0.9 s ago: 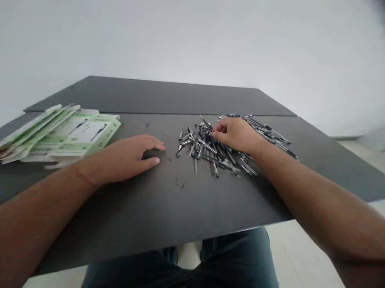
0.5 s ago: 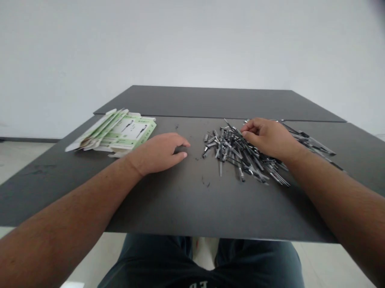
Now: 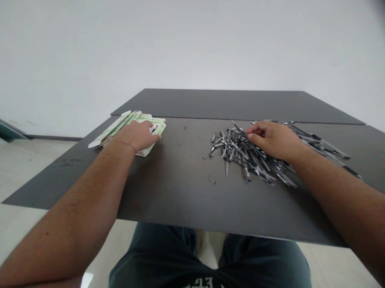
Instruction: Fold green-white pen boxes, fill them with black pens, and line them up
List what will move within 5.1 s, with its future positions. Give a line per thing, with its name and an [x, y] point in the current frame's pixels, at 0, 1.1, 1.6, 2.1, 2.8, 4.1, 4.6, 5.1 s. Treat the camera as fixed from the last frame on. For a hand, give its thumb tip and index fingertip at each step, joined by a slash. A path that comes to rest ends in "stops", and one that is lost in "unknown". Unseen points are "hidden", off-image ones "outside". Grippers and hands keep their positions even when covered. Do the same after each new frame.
green-white pen box: [150, 131] [202, 131] [219, 146] [222, 148] [218, 159] [221, 175] [219, 182] [228, 161]
left hand: [159, 135]/[151, 128] [209, 137]/[205, 123] [213, 148]/[217, 143] [216, 152]/[219, 141] [216, 144]/[219, 132] [219, 155]/[218, 161] [221, 166]/[222, 170] [228, 154]/[227, 158]
right hand: [249, 136]/[246, 136] [227, 145]/[223, 142] [220, 162]/[222, 152] [223, 156]/[215, 147] [225, 155]/[207, 152] [219, 163]/[222, 167] [225, 150]/[224, 158] [238, 131]/[235, 142]

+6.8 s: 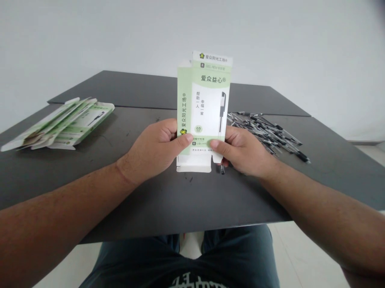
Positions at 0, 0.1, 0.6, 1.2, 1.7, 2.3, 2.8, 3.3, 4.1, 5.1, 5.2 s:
green-white pen box: [203, 111] [204, 110] [206, 101] [208, 136] [200, 163] [199, 188] [198, 182] [198, 162] [207, 123] [199, 135] [202, 144]
left hand: [199, 136]/[198, 137] [198, 135]/[196, 136] [196, 143]/[200, 132] [201, 153]/[204, 150] [198, 139]/[198, 134] [202, 148]/[192, 158] [203, 150]/[204, 151] [199, 141]/[198, 144] [199, 139]/[198, 138] [199, 136]/[197, 136] [202, 141]/[200, 143]
right hand: [203, 144]/[203, 147] [203, 145]/[203, 147] [202, 145]/[208, 145] [208, 138]/[205, 140] [199, 164]/[202, 168] [203, 150]/[207, 159] [210, 136]/[206, 149] [200, 150]/[199, 151] [197, 173]/[195, 162] [200, 174]/[199, 169] [203, 153]/[201, 152]

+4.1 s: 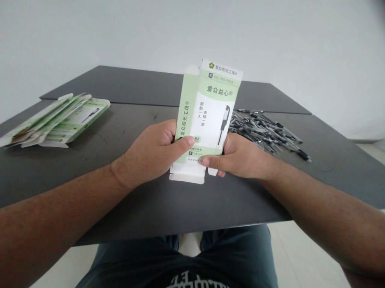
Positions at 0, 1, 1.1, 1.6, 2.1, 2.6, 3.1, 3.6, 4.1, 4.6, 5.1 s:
green-white pen box: [206, 120] [198, 133] [200, 142] [210, 151] [209, 167] [201, 159] [193, 149] [183, 136] [184, 136] [184, 140] [185, 143]
left hand: [197, 137]/[197, 136] [198, 134]/[195, 134] [201, 139]/[199, 141] [179, 139]/[187, 126] [200, 167]/[224, 156] [200, 163]/[209, 140] [187, 163]/[202, 129] [181, 146]/[190, 123] [181, 147]/[189, 127] [181, 149]/[189, 131] [183, 149]/[188, 135]
right hand: [195, 173]/[193, 161] [199, 174]/[197, 168] [202, 152]/[200, 151] [217, 116]/[212, 118] [207, 134]/[198, 131] [220, 121]/[187, 135] [225, 118]/[189, 137] [209, 137]/[213, 128] [210, 136]/[216, 137] [203, 140]/[209, 139] [210, 145]/[210, 143]

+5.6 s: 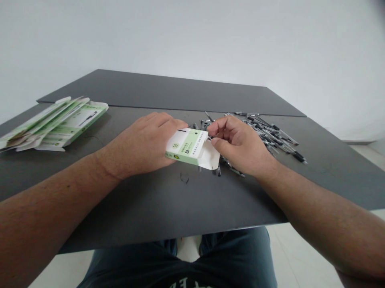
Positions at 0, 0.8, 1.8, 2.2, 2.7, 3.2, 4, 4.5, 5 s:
right hand: [211, 143]/[207, 135] [204, 153]/[204, 151] [199, 155]/[200, 157] [205, 153]/[203, 141] [209, 154]/[209, 139] [206, 151]/[202, 145] [207, 151]/[204, 153] [205, 154]/[203, 156] [204, 157]/[198, 128]

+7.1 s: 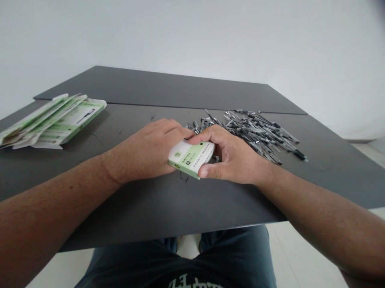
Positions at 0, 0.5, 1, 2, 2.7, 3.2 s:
green-white pen box: [182, 150] [183, 150] [185, 141] [192, 107] [197, 108] [196, 110]
left hand: [182, 156]/[190, 142] [183, 154]/[189, 140] [178, 144]/[191, 122] [185, 146]/[195, 119] [184, 146]/[195, 127] [189, 144]/[193, 129]
right hand: [194, 181]/[189, 145] [194, 169]/[190, 142] [203, 141]/[197, 130] [202, 139]/[203, 111] [198, 142]/[204, 110] [201, 138]/[200, 112]

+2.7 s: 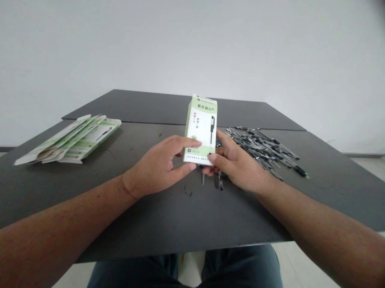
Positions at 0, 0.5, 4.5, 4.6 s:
green-white pen box: [201, 130] [199, 131] [129, 104] [127, 105]
left hand: [189, 162]/[199, 146] [194, 161]/[197, 148] [134, 113]/[130, 107] [129, 112]/[124, 106]
right hand: [202, 159]/[207, 130] [205, 156]/[203, 131] [203, 169]/[200, 133] [204, 168]/[200, 133]

